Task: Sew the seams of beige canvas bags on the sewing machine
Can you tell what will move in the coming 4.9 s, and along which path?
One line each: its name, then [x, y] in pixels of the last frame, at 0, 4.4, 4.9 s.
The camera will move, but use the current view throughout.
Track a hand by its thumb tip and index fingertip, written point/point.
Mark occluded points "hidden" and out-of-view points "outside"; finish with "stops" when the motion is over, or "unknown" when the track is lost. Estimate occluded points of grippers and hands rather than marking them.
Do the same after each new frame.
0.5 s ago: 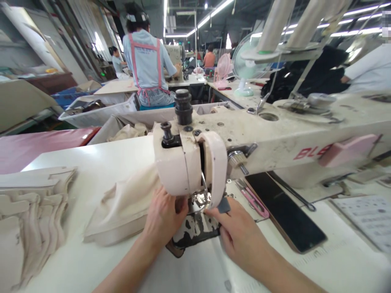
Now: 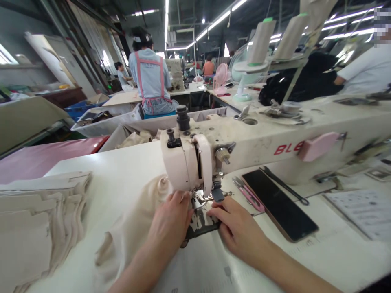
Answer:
beige canvas bag: [133, 230] [143, 229] [140, 224]
left hand: [190, 209]/[193, 198] [157, 246]/[163, 259] unknown
right hand: [225, 223]/[208, 220] [177, 249]/[168, 259] [176, 243]/[176, 253]

